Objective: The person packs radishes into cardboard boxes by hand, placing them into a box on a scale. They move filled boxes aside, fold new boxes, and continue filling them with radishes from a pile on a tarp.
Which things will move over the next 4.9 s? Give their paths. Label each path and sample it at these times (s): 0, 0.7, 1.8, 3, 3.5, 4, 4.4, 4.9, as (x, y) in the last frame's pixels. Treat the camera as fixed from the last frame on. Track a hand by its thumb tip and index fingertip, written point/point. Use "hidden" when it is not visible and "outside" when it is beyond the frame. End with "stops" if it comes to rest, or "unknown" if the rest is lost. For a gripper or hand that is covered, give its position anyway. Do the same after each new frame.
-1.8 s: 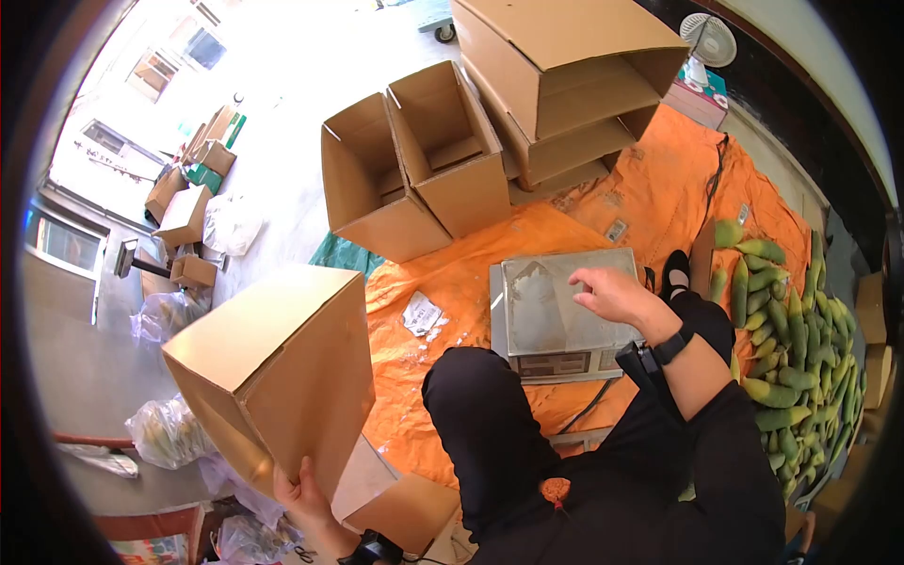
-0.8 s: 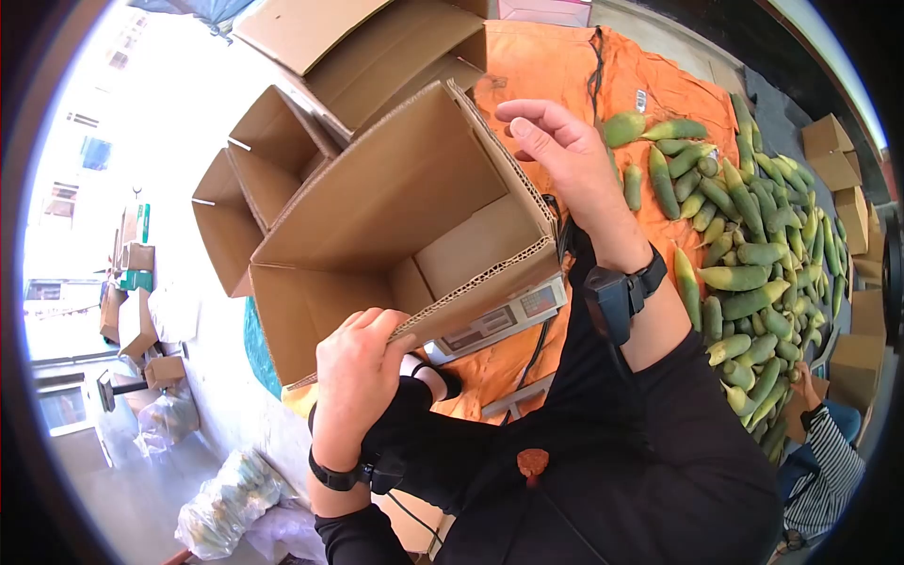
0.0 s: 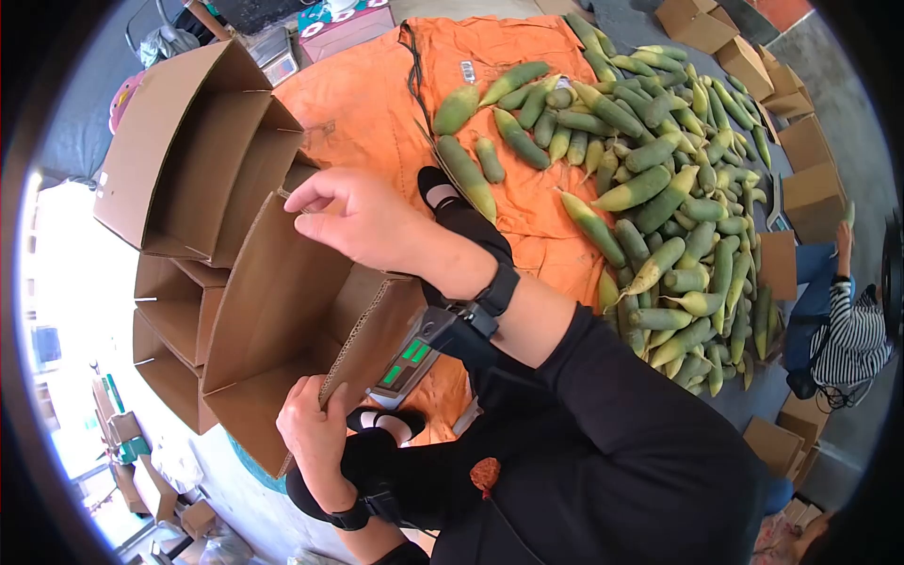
open cardboard box: (304, 325) (309, 320) (293, 328) (281, 311) (297, 297) (319, 314) (323, 307) (312, 297)
green radish: (655, 266) (664, 257) (542, 173) (325, 348) (343, 348) stops
left hand: (340, 390)/(328, 384) (343, 385)/(330, 384) (344, 392)/(331, 389) (310, 382)/(305, 355) (298, 377)/(302, 345) (350, 424)/(323, 388) (324, 393)/(314, 390) (326, 386)/(317, 384)
right hand: (311, 218)/(306, 200) (639, 265)/(666, 268) (577, 205)/(566, 198) (367, 340)/(366, 337) (373, 339)/(376, 334) (534, 210)/(535, 207) (608, 291)/(609, 280) (594, 284)/(610, 270)

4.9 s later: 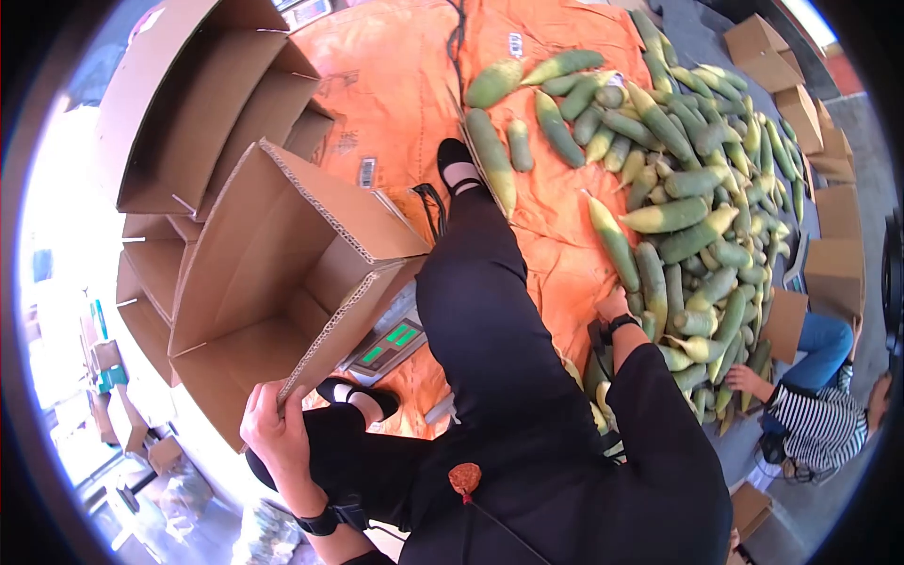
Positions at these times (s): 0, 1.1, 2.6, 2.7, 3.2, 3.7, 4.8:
open cardboard box: (290, 290) (272, 297) (282, 285) stops
green radish: (607, 322) (597, 315) (233, 367) (247, 358) (307, 290) (313, 306) (313, 306)
green radish: hidden hidden hidden hidden (635, 325) (634, 333) (608, 233)
left hand: (295, 391)/(285, 388) (295, 399)/(287, 399) (242, 454)/(192, 392) (244, 434)/(205, 370) (278, 348)/(279, 283) (261, 326)/(263, 287) (255, 419)/(240, 387)
right hand: (600, 300)/(621, 289) (574, 324)/(581, 303) (354, 182)/(338, 166) (480, 163)/(462, 150) (592, 317)/(599, 307) (611, 376)/(613, 362) (597, 258)/(619, 218)

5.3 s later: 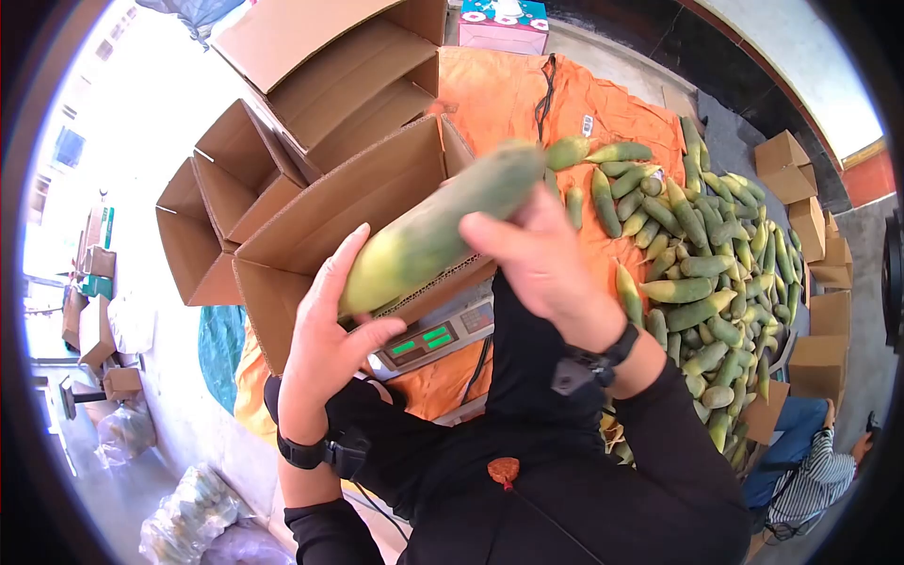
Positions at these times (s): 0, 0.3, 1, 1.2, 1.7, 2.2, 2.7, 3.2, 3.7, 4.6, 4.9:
green radish: (441, 229) (351, 266) (395, 295) (404, 301) stops
green radish: (658, 338) (658, 338) (659, 328) (658, 327) (652, 329) (631, 338) (678, 210) (409, 231) (382, 256) (422, 248) (422, 248)
left hand: (386, 323)/(363, 236) (333, 312)/(323, 262) (322, 304)/(320, 278) (343, 306)/(345, 289) (346, 300)/(351, 292) (347, 302)/(352, 293) (346, 312)/(347, 294) (369, 333)/(338, 256) (361, 298)/(350, 270) (342, 304)/(345, 290) (346, 302)/(350, 289)
right hand: (477, 216)/(479, 167) (522, 215)/(517, 188) (649, 347)/(659, 337) (654, 344)/(674, 330) (647, 344)/(663, 334) (634, 355)/(644, 333) (680, 230)/(698, 193) (416, 249)/(415, 195) (571, 241)/(562, 225) (628, 322)/(646, 310) (621, 325)/(647, 315)

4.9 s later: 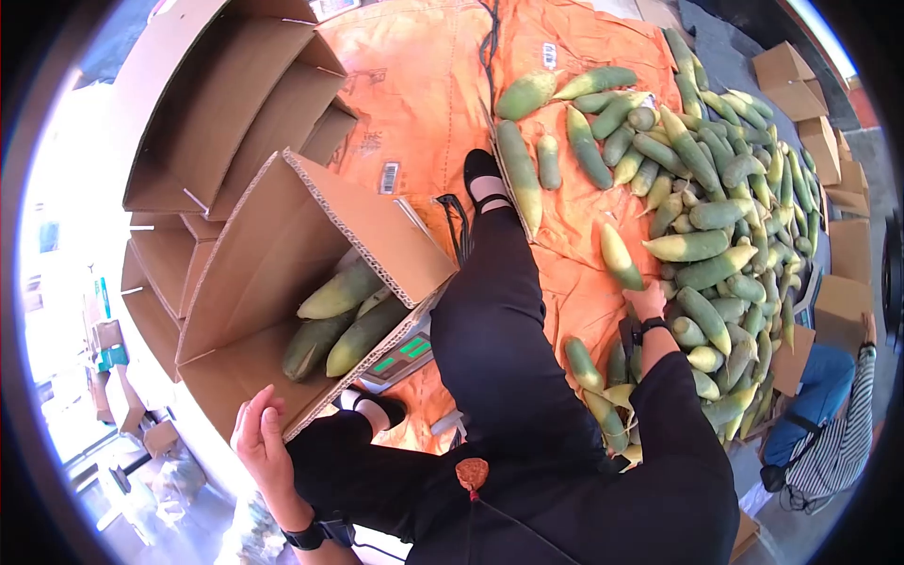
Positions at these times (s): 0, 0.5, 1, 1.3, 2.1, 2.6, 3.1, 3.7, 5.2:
green radish: (620, 257) (599, 271) (613, 237) (534, 134) (296, 308) (299, 292) stops
green radish: (582, 363) (582, 363) (582, 363) (582, 363) (582, 363) (582, 363) (591, 340) (603, 307) (329, 357)
left hand: (268, 409)/(269, 391) (267, 408)/(264, 394) (263, 419)/(256, 404) (258, 425)/(236, 402) (257, 404)/(224, 366) (252, 416)/(244, 393) (255, 412)/(258, 401) (254, 418)/(253, 406) (297, 406)/(298, 375)
right hand: (624, 298)/(654, 280) (590, 314)/(611, 302) (620, 276)/(619, 275) (576, 315)/(580, 222) (397, 255)/(384, 237) (571, 338)/(580, 323) (565, 362)/(572, 341) (605, 310)/(618, 288) (545, 268)/(540, 260)

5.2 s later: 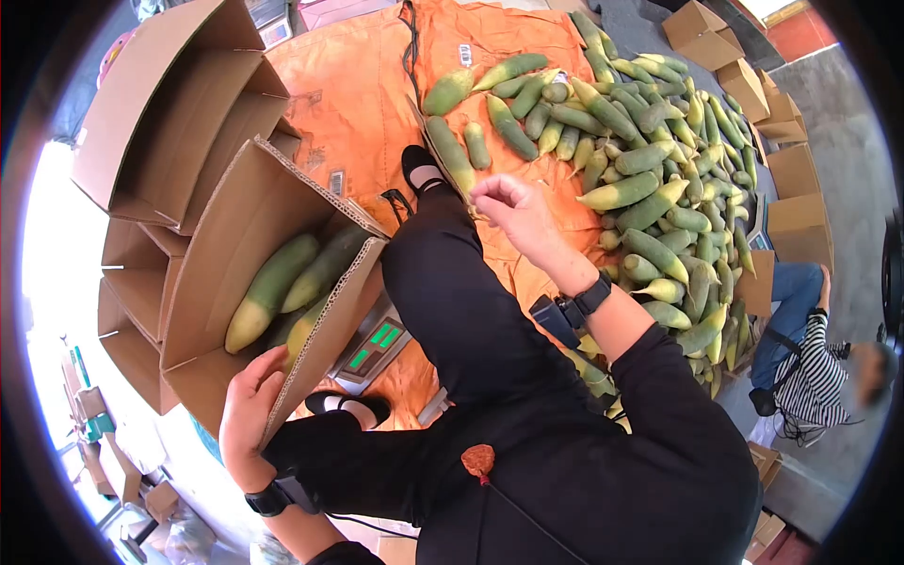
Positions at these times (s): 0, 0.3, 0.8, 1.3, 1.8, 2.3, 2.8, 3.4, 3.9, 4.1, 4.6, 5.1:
green radish: hidden hidden (641, 244) (636, 242) (609, 234) (525, 50) (283, 241) (302, 288) (329, 255) stops
left hand: (279, 377)/(277, 349) (235, 378)/(229, 357) (235, 384)/(235, 373) (236, 380)/(233, 370) (239, 385)/(231, 375) (244, 399)/(229, 382) (255, 383)/(210, 340) (251, 341)/(247, 325) (235, 370)/(225, 347) (231, 395)/(222, 375) (234, 397)/(228, 382) (235, 401)/(228, 391)
right hand: (478, 201)/(473, 196) (577, 229)/(575, 225) (640, 254)/(657, 232) (635, 261)/(651, 234) (605, 261)/(617, 228) (454, 98)/(477, 6) (204, 301)/(209, 262) (450, 191)/(440, 177) (559, 273)/(559, 266) (567, 311)/(567, 309) (623, 278)/(618, 269) (645, 254)/(652, 235)

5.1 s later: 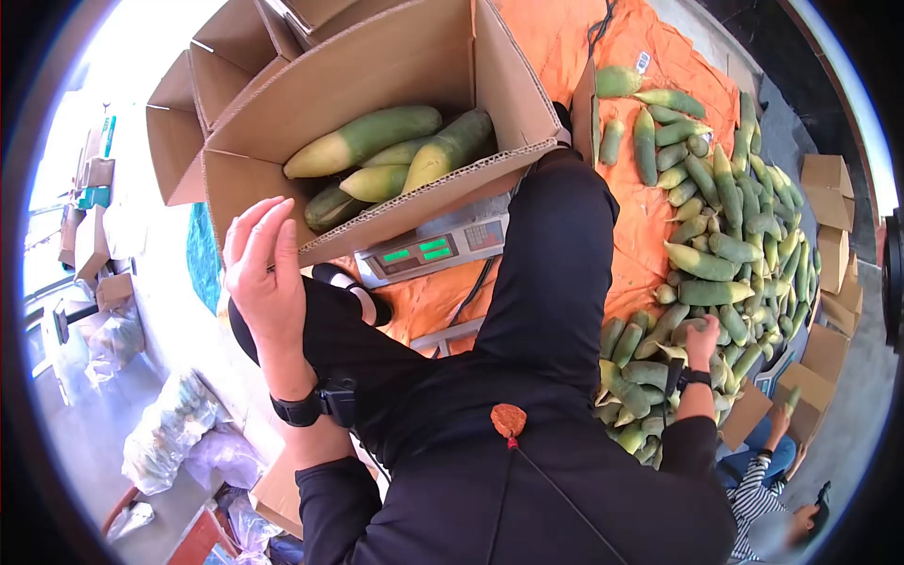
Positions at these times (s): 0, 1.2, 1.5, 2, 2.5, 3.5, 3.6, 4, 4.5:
green radish: (692, 331) (338, 159) (374, 182) stops
long green radish: hidden hidden hidden hidden hidden (290, 156) (282, 169) (327, 174) (345, 165)
left hand: (287, 222)/(286, 206) (298, 218)/(281, 161) (289, 199)/(285, 166) (278, 245)/(273, 222) (274, 252)/(267, 231) (243, 254)/(206, 213) (257, 256)/(221, 215) (267, 265)/(250, 234) (271, 264)/(253, 237)
right hand: (691, 326)/(706, 315) (653, 171)/(648, 157) (624, 350)/(637, 332) (629, 386)/(635, 362) (671, 373)/(676, 350) (574, 15)/outside (373, 86)/(396, 26) (426, 85)/(408, 77) (659, 192)/(654, 186)

